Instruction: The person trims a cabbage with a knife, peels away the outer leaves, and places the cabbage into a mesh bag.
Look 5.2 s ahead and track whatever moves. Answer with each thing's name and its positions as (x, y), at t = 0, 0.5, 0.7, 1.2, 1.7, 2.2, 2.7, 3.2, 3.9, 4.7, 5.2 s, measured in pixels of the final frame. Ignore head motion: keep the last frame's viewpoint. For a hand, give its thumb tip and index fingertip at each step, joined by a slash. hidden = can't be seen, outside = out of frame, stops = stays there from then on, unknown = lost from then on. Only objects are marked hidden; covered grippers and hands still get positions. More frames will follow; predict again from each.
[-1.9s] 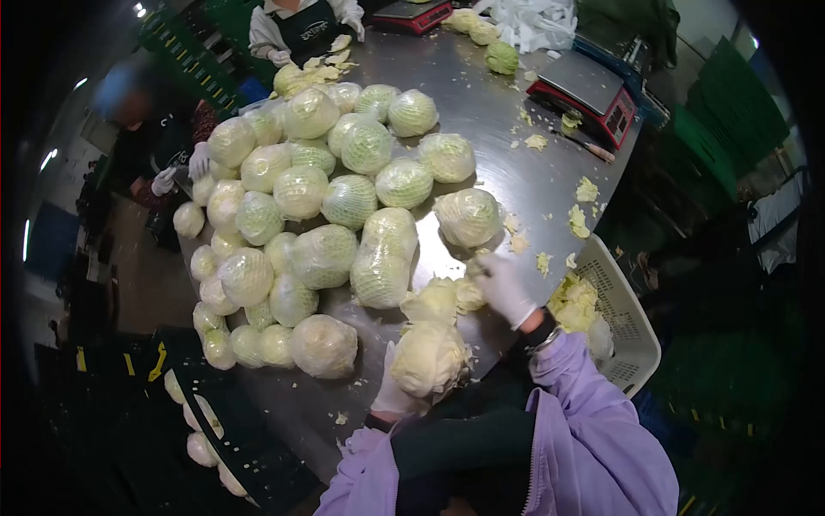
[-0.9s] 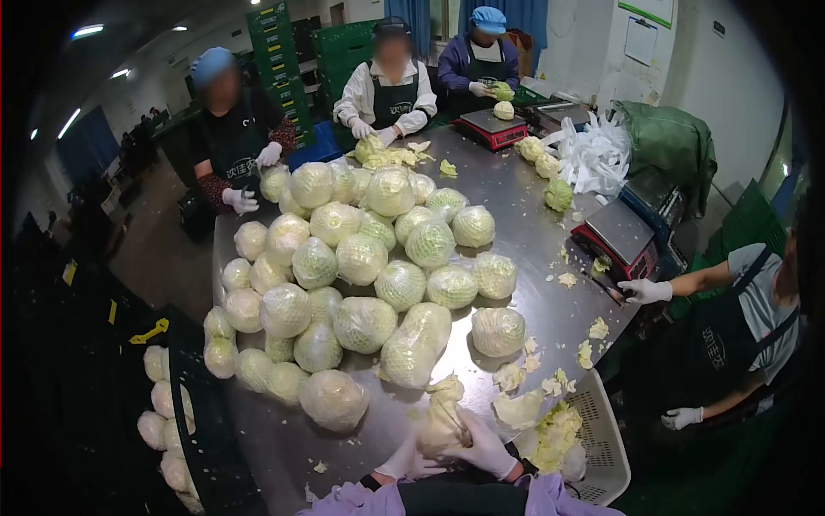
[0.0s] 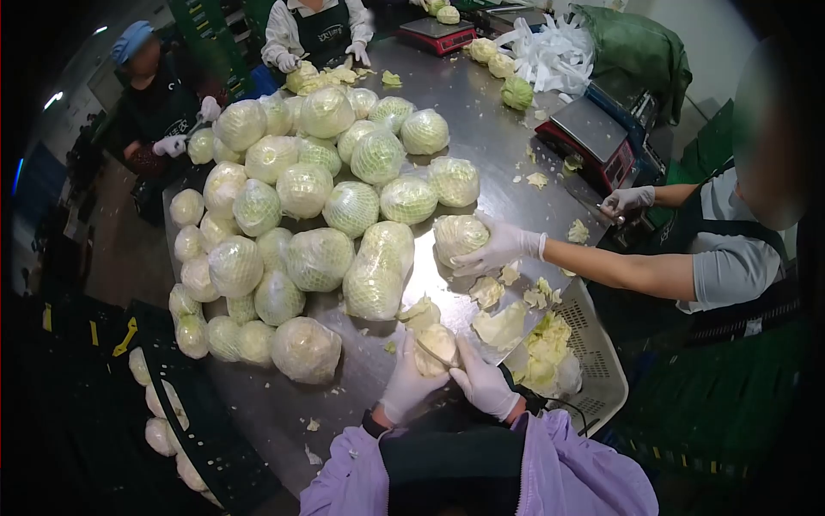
pale peeled cabbage: (434, 351) (446, 343) (455, 349) (437, 361) (463, 361) (473, 365) (472, 367) (475, 372) (467, 368) (431, 375) (396, 365)
curved knife: hidden (448, 337) (449, 327) (480, 310) (468, 325) (453, 343) (458, 323) (460, 328) (488, 315) (497, 316) (482, 336)
bunch of pale cabbage leaves: (500, 325) (500, 325) (500, 325) (472, 331) (503, 318) (510, 326) (510, 326) (510, 326) (510, 326) (484, 335) (506, 334)
left hand: (450, 376)/(409, 331) (452, 366)/(410, 326) (453, 367)/(414, 324) (434, 392)/(410, 339) (458, 384)/(422, 339) (462, 381)/(435, 336) (457, 388)/(442, 338) (452, 393)/(443, 339) (438, 393)/(435, 340) (418, 403)/(407, 362) (365, 371)/(368, 348)
right hand: (452, 375)/(463, 336) (452, 351)/(457, 325) (460, 341)/(460, 321) (489, 324)/(480, 322) (466, 369)/(481, 327) (461, 363)/(468, 335) (455, 349)/(462, 333) (455, 356)/(461, 332) (477, 331)/(473, 341) (488, 337)/(495, 311) (440, 359)/(434, 353)

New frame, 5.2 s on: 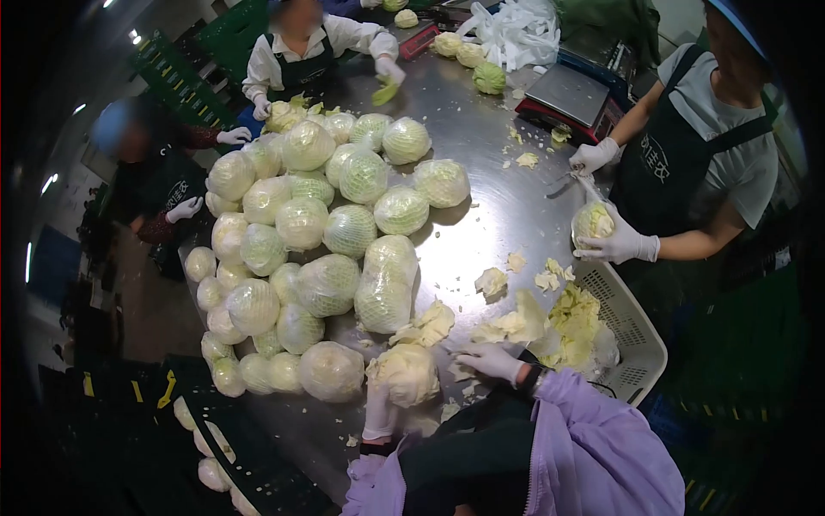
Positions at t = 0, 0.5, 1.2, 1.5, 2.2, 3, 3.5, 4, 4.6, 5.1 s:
pale peeled cabbage: (405, 374) (435, 358) (484, 317) (429, 346) (496, 283) (461, 129) stops
curved knife: (493, 331) (478, 356) (523, 312) (462, 346) (517, 329) (489, 334) (471, 337) (491, 321) (429, 364) (481, 295)
large plastic-wrapped cabbage: (331, 372) (331, 372) (331, 372) (331, 372) (331, 372) (331, 372) (333, 372) (365, 380) (390, 386) (337, 365)
loose pale cabbage leaf: (427, 325) (427, 325) (427, 325) (423, 326) (416, 328) (536, 359) (539, 351) hidden hidden hidden
left hand: (384, 384)/(386, 361) (429, 380)/(417, 347) (429, 397)/(419, 374) (428, 370)/(422, 332) (429, 358)/(410, 334) (518, 375)/(522, 350) (287, 373)/(276, 367) (356, 390)/(325, 369) (370, 397)/(337, 369) (363, 317)/(341, 299)
right hand: (458, 359)/(454, 354) (463, 374)/(459, 345) (502, 334)/(494, 307) (451, 369)/(457, 328) (528, 281)/(499, 285) (536, 290)/(536, 280) (464, 358)/(457, 355) (481, 334)/(474, 329) (413, 375)/(406, 371) (470, 316)/(467, 311)

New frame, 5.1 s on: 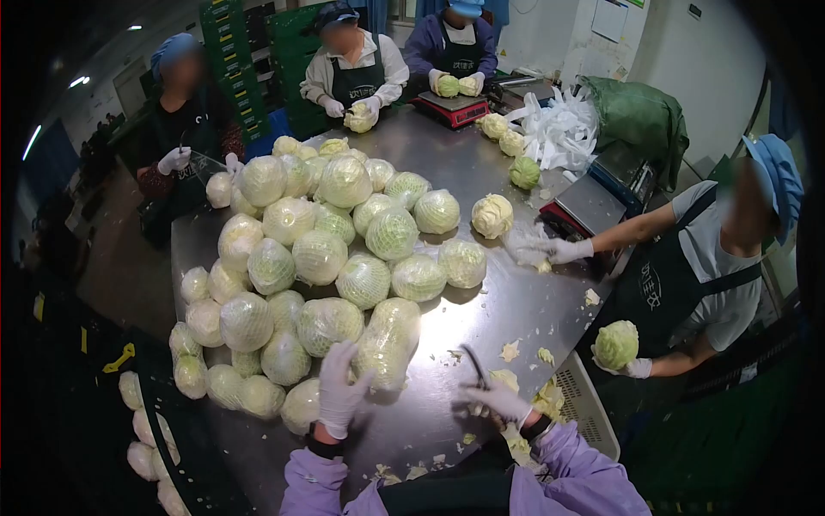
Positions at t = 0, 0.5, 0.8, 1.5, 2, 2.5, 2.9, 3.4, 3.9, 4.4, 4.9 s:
curved knife: (480, 377) (388, 261) (273, 285) (425, 389) (477, 428) (482, 436) (468, 431) (473, 434) (487, 432) (449, 395) (453, 393)
round pale green cabbage: (246, 321) (246, 321) (246, 320) (370, 405) (423, 437) (445, 435) (447, 432) (443, 429) (421, 422) (427, 439) (430, 434)
plastic wrap with white foam net: hidden hidden (233, 315) (355, 415) (435, 442) (466, 435) (469, 428) (467, 423) (456, 428) (450, 444) (444, 444)
left hand: (370, 372)/(353, 350) (302, 347)/(268, 317) (232, 325)/(225, 319) (368, 441)/(323, 374) (430, 468)/(420, 433) (463, 458)/(434, 417) (467, 450)/(435, 411) (464, 446)/(432, 408) (427, 437)/(400, 400) (440, 468)/(416, 428) (420, 444)/(412, 402)
right hand: (467, 393)/(462, 387) (378, 277)/(380, 267) (263, 305)/(269, 290) (409, 419)/(402, 379) (461, 446)/(454, 430) (484, 451)/(489, 430) (476, 454)/(480, 449) (481, 458)/(483, 453) (495, 443)/(497, 437) (447, 412)/(456, 407) (447, 422)/(443, 426)

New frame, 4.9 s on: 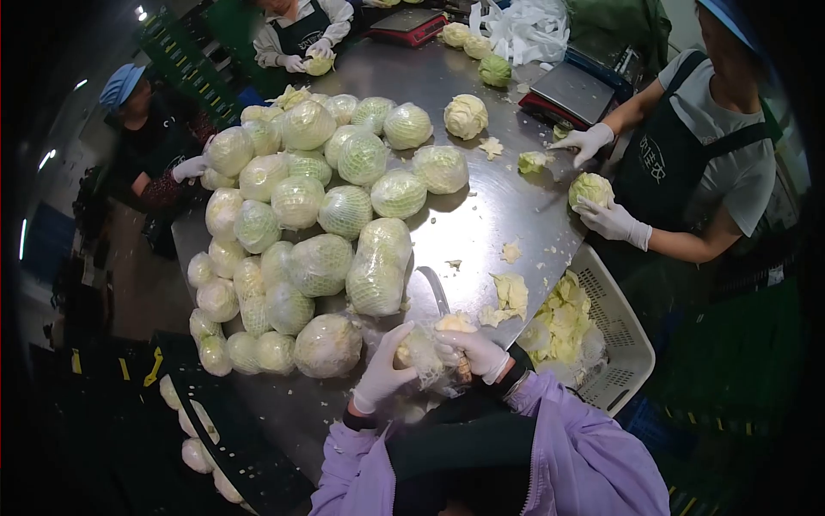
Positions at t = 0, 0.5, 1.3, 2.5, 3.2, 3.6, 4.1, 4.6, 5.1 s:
curved knife: (442, 303) (460, 304) (465, 303) (500, 287) (482, 309) (450, 325) (473, 289) (459, 334) (473, 316)
round pale green cabbage: (432, 353) (445, 348) (447, 359) (471, 347) (447, 327) (446, 332) (460, 328) (445, 340) (452, 344)
plastic wrap with white foam net: (427, 360) (412, 347) (420, 364) (492, 285) (597, 329) stops
bunch of yellow-green cabbage leaves: hidden hidden hidden hidden hidden hidden (456, 291) (432, 300) (432, 300)
left hand: (420, 366)/(405, 321) (410, 338)/(419, 330) (410, 352)/(429, 337) (460, 376)/(463, 329) (447, 335)/(429, 304) (454, 339)/(440, 308) (464, 331)/(439, 301) (454, 351)/(429, 325) (462, 360)/(439, 335)
right hand: (441, 337)/(438, 342) (453, 343)/(454, 320) (454, 329)/(463, 312) (511, 304)/(512, 288) (480, 327)/(472, 317) (465, 337)/(467, 302) (483, 302)/(482, 290) (465, 343)/(475, 309) (464, 348)/(469, 319)

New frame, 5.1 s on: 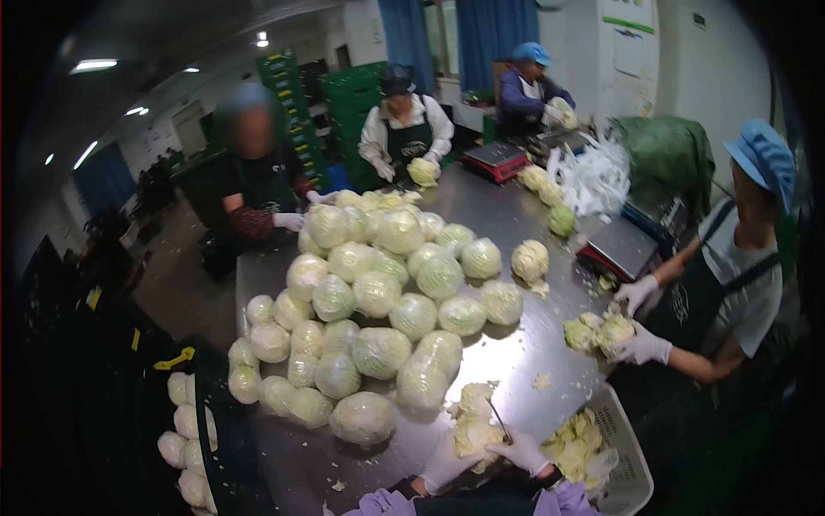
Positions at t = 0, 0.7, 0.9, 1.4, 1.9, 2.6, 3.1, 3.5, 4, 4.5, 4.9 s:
curved knife: (500, 423) (505, 427) (489, 429) (488, 428) (491, 433) (487, 419) (460, 437) (555, 412) (505, 431) (579, 417) (507, 450)
round pale green cabbage: (477, 441) (469, 438) (472, 437) (475, 444) (478, 444) (456, 448) (444, 457) (438, 440) (475, 446) (472, 455) (496, 450)
bunch of yellow-green cabbage leaves: (474, 401) (474, 401) (474, 401) (474, 401) (474, 401) (474, 401) (474, 401) (474, 401) (474, 401) (546, 413) (550, 389)
left hand: (483, 454)/(468, 432) (474, 451)/(459, 417) (479, 458)/(463, 416) (483, 466)/(472, 427) (478, 469)/(470, 429) (469, 466)/(443, 436) (453, 471)/(420, 440) (409, 441)/(428, 428) (466, 472)/(473, 430) (474, 483)/(450, 436) (502, 473)/(484, 431)
right hand: (487, 446)/(496, 426) (500, 447)/(499, 433) (495, 443)/(497, 434) (491, 444)/(494, 429) (489, 448)/(491, 432) (478, 437)/(486, 427) (462, 445)/(470, 441) (550, 429)/(562, 421) (494, 448)/(495, 440) (561, 431)/(564, 422) (512, 465)/(529, 437)

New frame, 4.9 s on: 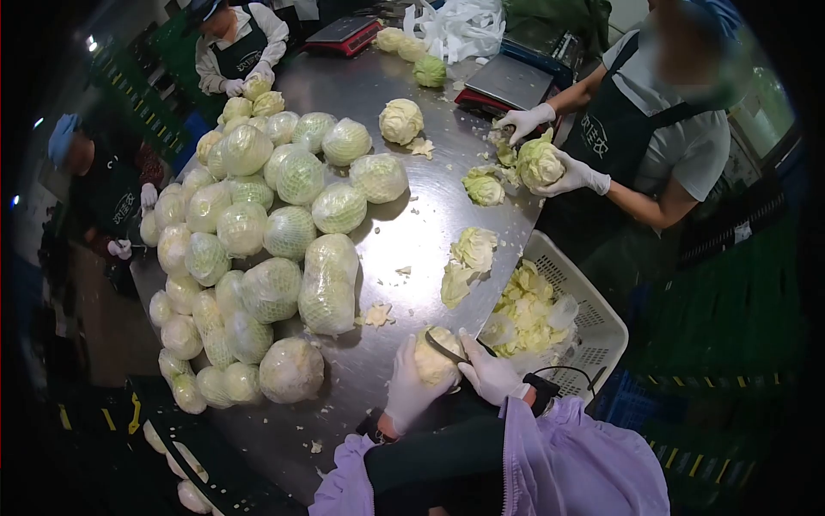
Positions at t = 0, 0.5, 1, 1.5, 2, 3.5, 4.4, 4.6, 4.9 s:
curved knife: (447, 352) (446, 341) (478, 312) (452, 348) (439, 350) (438, 321) (483, 325) (458, 344) hidden
round pale green cabbage: (436, 356) (442, 350) (435, 362) (435, 364) (429, 361) (410, 359) (387, 361) stops
left hand: (454, 378)/(412, 338) (461, 372)/(424, 328) (448, 387)/(408, 345) (452, 382)/(414, 349) (450, 376)/(411, 345) (432, 384)/(388, 345) (389, 388)/(363, 346) (395, 379)/(364, 349) (388, 382)/(363, 350)
right hand: (461, 367)/(466, 329) (461, 352)/(460, 331) (478, 326)/(473, 315) (457, 363)/(462, 336) (444, 360)/(455, 334) (435, 343)/(441, 346) (475, 358)/(480, 352) (451, 357)/(458, 347) (409, 331)/(415, 321)

